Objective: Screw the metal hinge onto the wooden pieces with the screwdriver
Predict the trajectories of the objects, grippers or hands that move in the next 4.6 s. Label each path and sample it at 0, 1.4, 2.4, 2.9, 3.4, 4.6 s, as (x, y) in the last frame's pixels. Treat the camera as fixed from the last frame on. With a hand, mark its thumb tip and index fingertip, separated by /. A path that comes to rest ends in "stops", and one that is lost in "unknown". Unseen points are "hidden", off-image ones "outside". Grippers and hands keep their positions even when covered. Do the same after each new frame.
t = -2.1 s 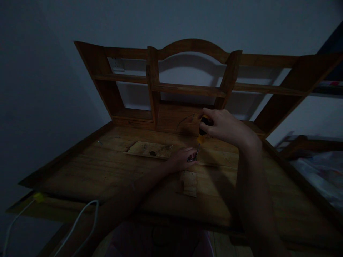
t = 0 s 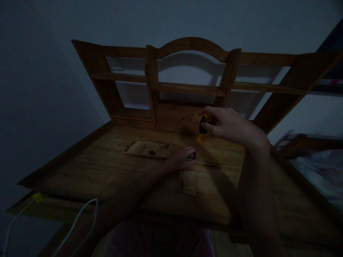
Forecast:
right hand: (202, 124)/(199, 117) (193, 121)/(201, 118) (198, 122)/(198, 120) stops

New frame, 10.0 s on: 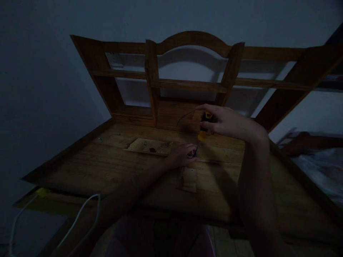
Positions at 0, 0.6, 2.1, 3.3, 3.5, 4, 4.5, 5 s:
right hand: (200, 123)/(195, 111) (201, 122)/(196, 108) (198, 124)/(200, 114) (200, 121)/(198, 117) (198, 118)/(201, 117) (197, 120)/(198, 116) (196, 121)/(201, 116) (198, 121)/(200, 115)

